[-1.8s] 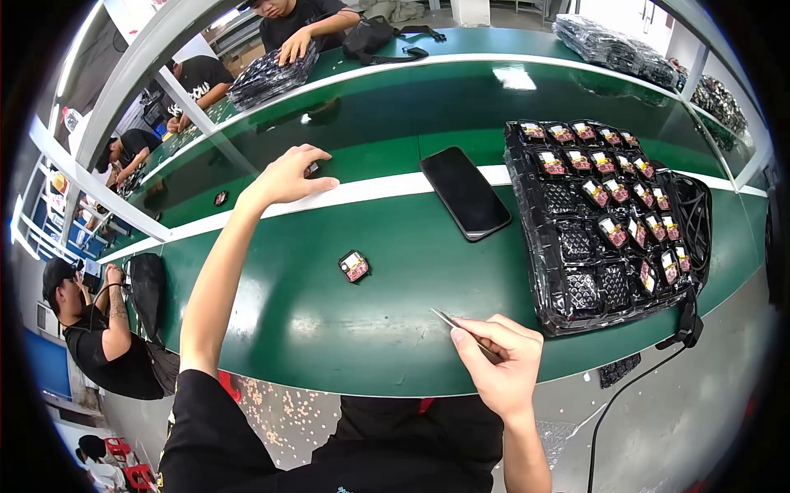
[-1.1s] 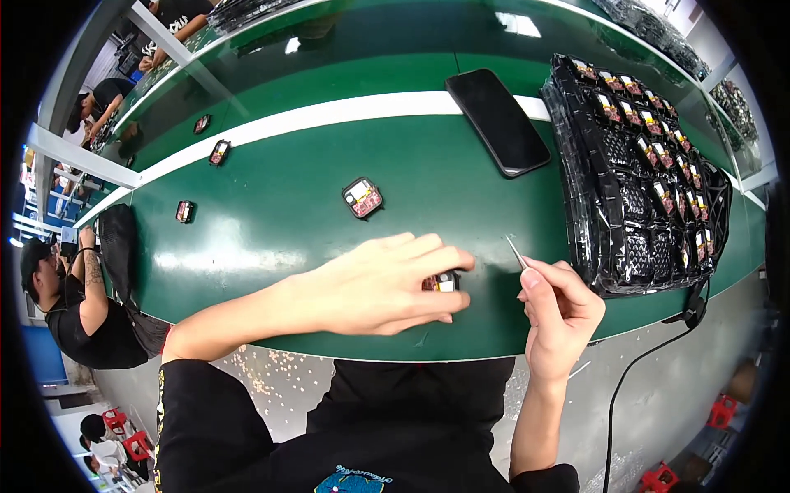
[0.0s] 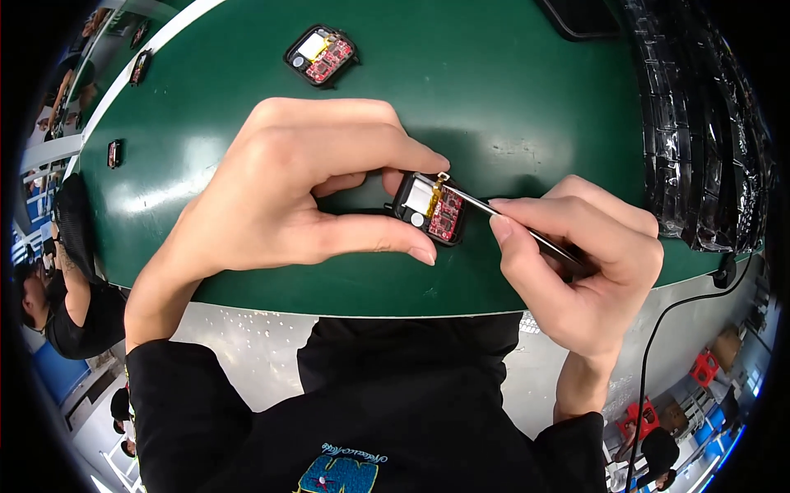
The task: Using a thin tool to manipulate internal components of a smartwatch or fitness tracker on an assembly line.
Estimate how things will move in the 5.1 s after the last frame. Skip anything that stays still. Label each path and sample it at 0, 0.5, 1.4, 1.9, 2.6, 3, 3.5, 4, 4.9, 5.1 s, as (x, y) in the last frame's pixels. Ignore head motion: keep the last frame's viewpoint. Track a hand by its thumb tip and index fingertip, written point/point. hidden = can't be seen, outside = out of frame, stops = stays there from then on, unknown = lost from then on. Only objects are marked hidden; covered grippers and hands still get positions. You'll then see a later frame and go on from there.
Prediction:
metal tweezers: (509, 224) (517, 218) (506, 225) (504, 230) (539, 207) (553, 195) (542, 195) (554, 195) (584, 164) (587, 170)
open smartwatch case: (430, 207) (429, 206) (420, 210) (415, 218) (416, 215) (656, 31) hidden hidden hidden hidden
open smartwatch case: (140, 33) (140, 33) (140, 33) (140, 33) (140, 33) (140, 33) (140, 33) (180, 43) (437, 174) (440, 168)
left hand: (402, 260)/(425, 165) (411, 263)/(427, 160) (384, 267)/(414, 167) (389, 266)/(414, 179) (399, 246)/(420, 181) (615, 74)/outside unknown
right hand: (511, 226)/(505, 209) (518, 220)/(511, 194) (509, 231)/(497, 209) (505, 232)/(493, 209) (528, 205)/(534, 178) (542, 191)/(544, 165) (531, 191)/(533, 165) (539, 193)/(545, 162) (578, 180)/(583, 155) (579, 181)/(584, 155)

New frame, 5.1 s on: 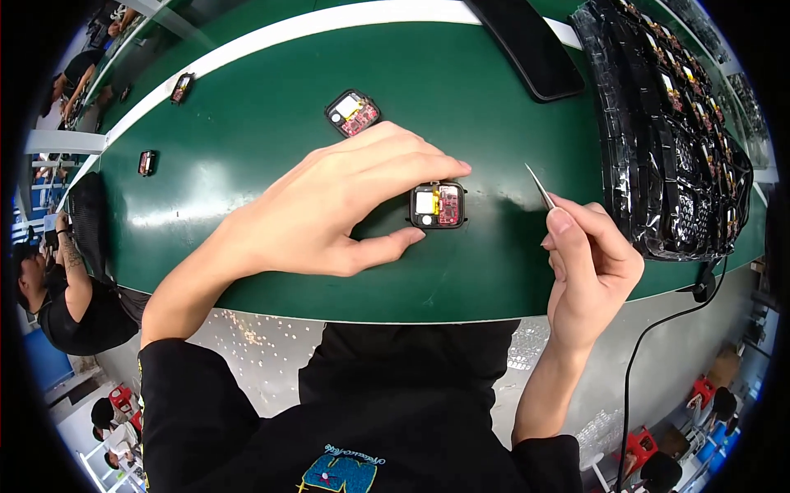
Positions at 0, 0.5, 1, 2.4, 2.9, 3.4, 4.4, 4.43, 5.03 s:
metal tweezers: (551, 205) (520, 234) (502, 247) (496, 247) (493, 249) (498, 247) (497, 246) (497, 246) (492, 252)
open smartwatch case: (437, 206) (449, 240) (445, 236) (435, 233) (434, 235) (434, 233) (436, 232) (434, 232) (431, 236)
left hand: (406, 244)/(458, 172) (422, 275)/(456, 209) (419, 273)/(447, 201) (405, 270)/(436, 204) (405, 275)/(432, 205) (405, 273)/(433, 201) (404, 273)/(432, 199) (403, 275)/(432, 198) (402, 284)/(430, 204)
right hand: (544, 214)/(548, 193) (518, 240)/(519, 222) (500, 250)/(496, 236) (491, 250)/(488, 233) (491, 251)/(488, 234) (499, 251)/(497, 229) (498, 246)/(493, 229) (497, 248)/(493, 230) (496, 258)/(488, 238)

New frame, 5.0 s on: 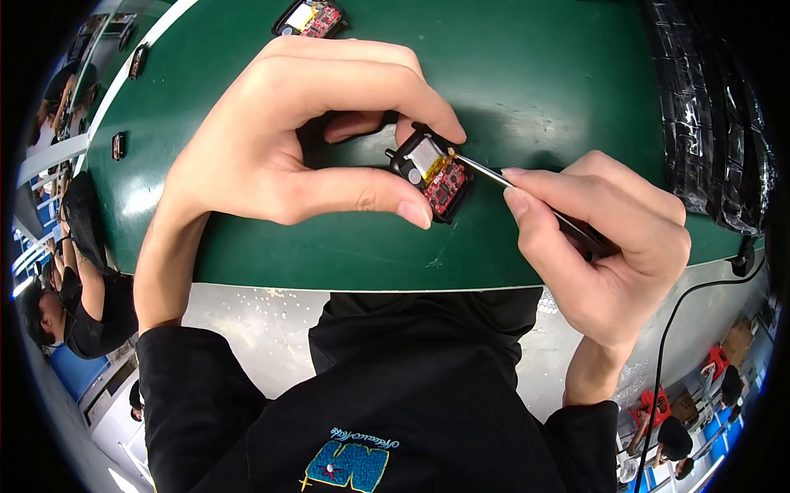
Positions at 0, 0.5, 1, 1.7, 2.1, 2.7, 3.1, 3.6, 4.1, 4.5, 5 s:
metal tweezers: (523, 194) (524, 202) (556, 179) (571, 160) (561, 164) (561, 164) (564, 149) (580, 142) (557, 184) (524, 184) (523, 177)
open smartwatch case: hidden (133, 19) (133, 19) (133, 19) (133, 19) outside outside (414, 131) (443, 159) stops
left hand: (398, 240)/(432, 127) (404, 243)/(436, 142) (410, 219)/(448, 139) unknown
right hand: (528, 201)/(518, 173) (524, 200)/(514, 175) (549, 174)/(555, 144) (561, 152)/(563, 124) (554, 156)/(553, 129) (551, 157)/(554, 133) (557, 152)/(561, 128) (573, 147)/(580, 123) (550, 182)/(554, 155) (522, 188)/(517, 166) (520, 180)/(516, 154)

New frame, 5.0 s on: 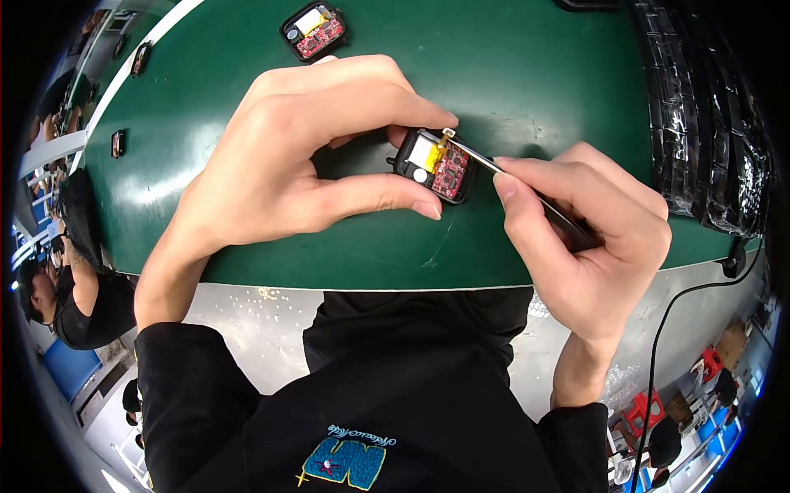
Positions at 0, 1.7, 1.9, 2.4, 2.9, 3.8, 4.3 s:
metal tweezers: (515, 181) (502, 200) (519, 185) (544, 173) (534, 165) (535, 167) (546, 178)
open smartwatch case: (436, 165) (417, 181) (421, 170) (467, 169) hidden (766, 200) (766, 200)
open smartwatch case: (94, 71) (94, 71) (94, 71) (94, 71) (94, 71) (94, 71) outside
left hand: (413, 220)/(440, 120) (394, 231)/(425, 142) (399, 226)/(429, 132) (415, 223)/(441, 89) unknown
right hand: (512, 185)/(509, 160) (505, 199)/(496, 175) (524, 187)/(520, 163) (530, 167)/(533, 137) (526, 160)/(523, 135) (525, 166)/(525, 139) (532, 168)/(534, 143)

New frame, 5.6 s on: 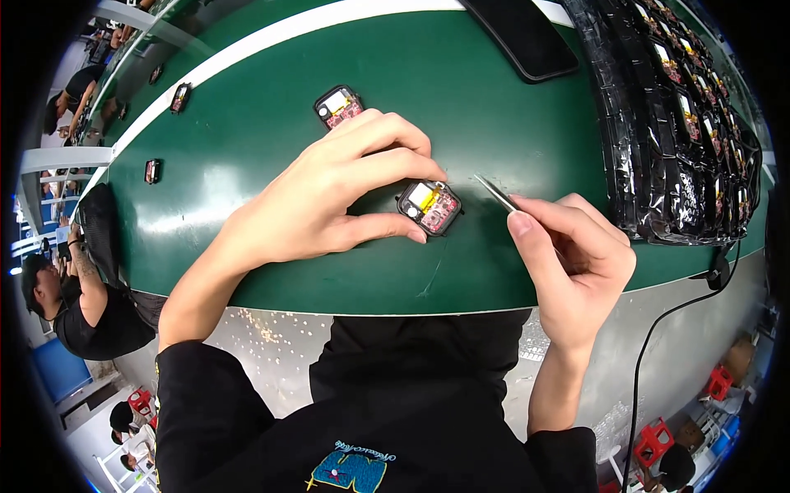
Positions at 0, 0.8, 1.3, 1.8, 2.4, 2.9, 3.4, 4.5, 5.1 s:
metal tweezers: (515, 211) (499, 228) (494, 228) (496, 230) (491, 235) (490, 235) (490, 236) (488, 239) (513, 225)
open smartwatch case: (431, 206) (438, 212) (435, 211) (428, 217) (424, 222) (424, 223) (427, 222) (425, 224) (416, 217)
left hand: (407, 235)/(441, 175) (419, 260)/(439, 181) (419, 251)/(431, 179) (396, 260)/(430, 186) (403, 266)/(434, 193) (404, 265)/(436, 194) (406, 263)/(434, 196) (405, 263)/(436, 199) (402, 234)/(416, 184)
right hand: (512, 217)/(517, 195) (500, 230)/(498, 213) (493, 225)/(488, 204) (497, 233)/(489, 216) (493, 237)/(485, 220) (495, 238)/(483, 220) (492, 239)/(484, 220) (489, 238)/(480, 223) (503, 220)/(505, 200)

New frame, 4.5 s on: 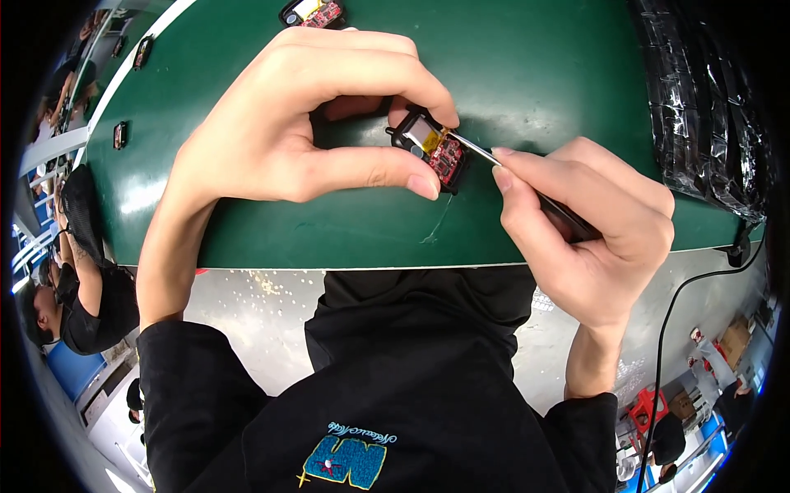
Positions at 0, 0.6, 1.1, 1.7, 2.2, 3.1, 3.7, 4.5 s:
metal tweezers: (513, 173) (549, 155) (543, 133) (550, 144) (537, 142) (554, 126) (541, 134) (514, 133)
open smartwatch case: (431, 148) (416, 140) (747, 148) (751, 153) (751, 153) (751, 153) (751, 153) hidden
open smartwatch case: hidden hidden hidden hidden outside (369, 80) (424, 103) (421, 107)
left hand: (405, 202)/(444, 118) (401, 165)/(417, 100) (706, 146)/(738, 118) unknown
right hand: (514, 172)/(504, 151) (536, 147)/(540, 121) (536, 133)/(532, 117) (540, 133)/(542, 111) (521, 134)/(525, 109) (550, 134)/(556, 114) (536, 130)/(533, 108) (515, 139)/(511, 106)

